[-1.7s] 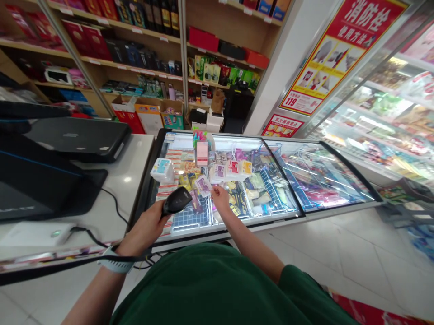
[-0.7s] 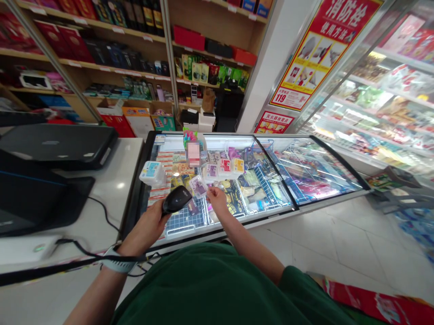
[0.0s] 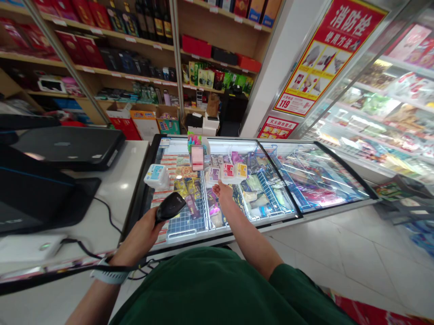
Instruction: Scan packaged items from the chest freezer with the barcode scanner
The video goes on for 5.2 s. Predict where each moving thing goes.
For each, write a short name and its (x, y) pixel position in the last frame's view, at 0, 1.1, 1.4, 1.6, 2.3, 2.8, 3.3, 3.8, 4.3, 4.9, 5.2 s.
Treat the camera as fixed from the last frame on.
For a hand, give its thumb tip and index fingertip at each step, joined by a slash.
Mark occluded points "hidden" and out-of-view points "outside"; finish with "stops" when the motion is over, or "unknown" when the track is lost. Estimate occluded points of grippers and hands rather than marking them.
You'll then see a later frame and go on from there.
black barcode scanner: (170, 207) (124, 226) (128, 223) (135, 216) (157, 207) (156, 206) (155, 209) (136, 218) (108, 233) (126, 222) (147, 211)
blue-label packet: (155, 173) (154, 174) (158, 174) (168, 177) (182, 191) (204, 177) (214, 173) stops
purple-label packet: hidden hidden hidden (153, 177) (153, 177) (153, 177) (153, 177) (153, 177) (153, 177) (169, 179) (179, 184)
left hand: (164, 219)/(164, 209) (118, 243)/(119, 235) (123, 238)/(124, 229) (131, 231)/(132, 219) (152, 221)/(154, 215) (153, 219)/(154, 210) (152, 221)/(152, 213) (133, 233)/(133, 222) (105, 250)/(105, 240) (122, 238)/(122, 228) (143, 227)/(144, 215)
right hand: (218, 178)/(220, 184) (155, 178)/(161, 181) (164, 179)/(166, 182) (178, 182)/(179, 183) (194, 192)/(194, 191) (210, 182)/(212, 186) (221, 179)/(220, 184) (181, 187)/(183, 190) unknown

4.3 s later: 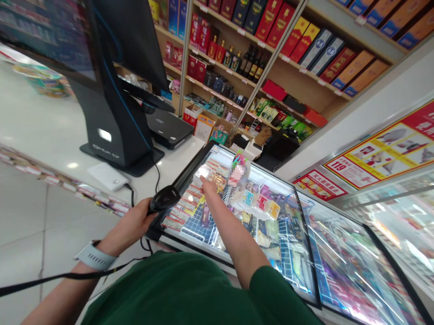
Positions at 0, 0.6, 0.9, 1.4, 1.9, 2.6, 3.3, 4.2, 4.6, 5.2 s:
black barcode scanner: (164, 200) (178, 199) (195, 200) (208, 206) (207, 207) (204, 206) (201, 203) (170, 198) (170, 199) (198, 200)
purple-label packet: (202, 173) (214, 182) (221, 191) (226, 201) (224, 203) (259, 204) (266, 204) stops
red-label packet: hidden (204, 174) (204, 174) (204, 174) (204, 174) (204, 174) (204, 174) (204, 174) (206, 174) (222, 194)
left hand: (159, 211)/(159, 203) (172, 210)/(172, 201) (189, 211)/(190, 201) (200, 215)/(202, 207) (201, 218)/(201, 209) (199, 215)/(198, 207) (194, 213)/(194, 204) (165, 210)/(164, 202) (164, 210)/(163, 203) (192, 210)/(192, 201)

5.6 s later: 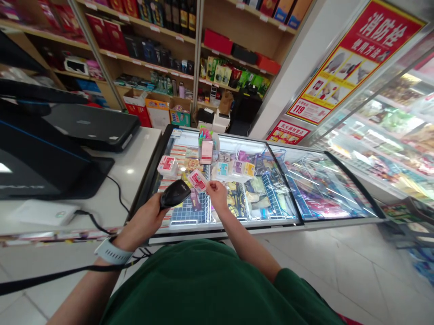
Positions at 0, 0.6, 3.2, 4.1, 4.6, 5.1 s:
black barcode scanner: (175, 193) (175, 196) (145, 200) (172, 193) stops
red-label packet: (198, 181) (213, 175) (225, 168) (225, 168) (225, 168) hidden
red-label packet: (167, 163) (167, 163) (178, 165) (198, 174) (198, 176) (225, 169)
left hand: (171, 206)/(169, 198) (171, 207)/(171, 199) (140, 214)/(140, 207) (168, 205)/(168, 199) stops
right hand: (206, 186)/(207, 185) (219, 180)/(220, 182) (187, 169)/(187, 171) (208, 179)/(208, 178) (207, 180)/(207, 180) (229, 176)/(229, 180)

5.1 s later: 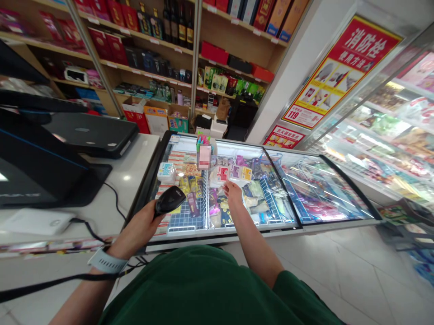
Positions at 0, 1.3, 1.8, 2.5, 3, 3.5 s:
black barcode scanner: (170, 200) (133, 214) (127, 214) (154, 201) (169, 199) (173, 201)
blue-label packet: (166, 170) (166, 170) (175, 173) (188, 177) (195, 183) (195, 184)
left hand: (165, 212)/(165, 205) (128, 229)/(127, 221) (122, 230)/(121, 223) (148, 214)/(148, 205) (164, 211)/(164, 203) (167, 213)/(167, 207)

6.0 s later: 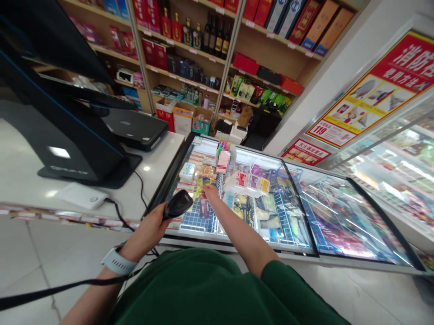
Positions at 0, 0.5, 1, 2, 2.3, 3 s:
black barcode scanner: (178, 205) (161, 205) (169, 199) (192, 202) stops
blue-label packet: (188, 170) (188, 170) (196, 177) (215, 192) stops
left hand: (172, 216)/(173, 203) (154, 218)/(156, 205) (163, 211)/(164, 200) (186, 212)/(186, 206) stops
right hand: (202, 186)/(203, 189) (186, 173)/(189, 175) unknown

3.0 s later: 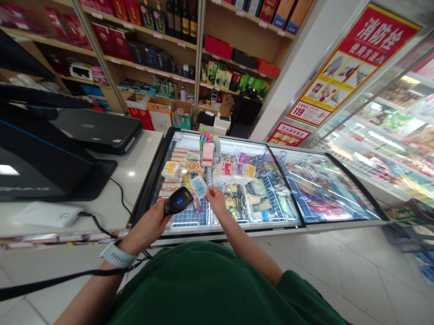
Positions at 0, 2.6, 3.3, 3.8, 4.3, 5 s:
black barcode scanner: (178, 201) (147, 204) (172, 199) (176, 200) stops
yellow-label packet: (170, 168) (174, 169) (198, 181) (199, 182) (199, 184) (219, 191)
left hand: (172, 212)/(173, 202) (140, 217)/(142, 207) (166, 209)/(167, 202) (170, 212)/(171, 201) stops
right hand: (206, 193)/(205, 189) (182, 176)/(183, 177) (206, 185)/(207, 184) (207, 187)/(208, 185) (207, 189)/(208, 188) (222, 196)/(224, 200)

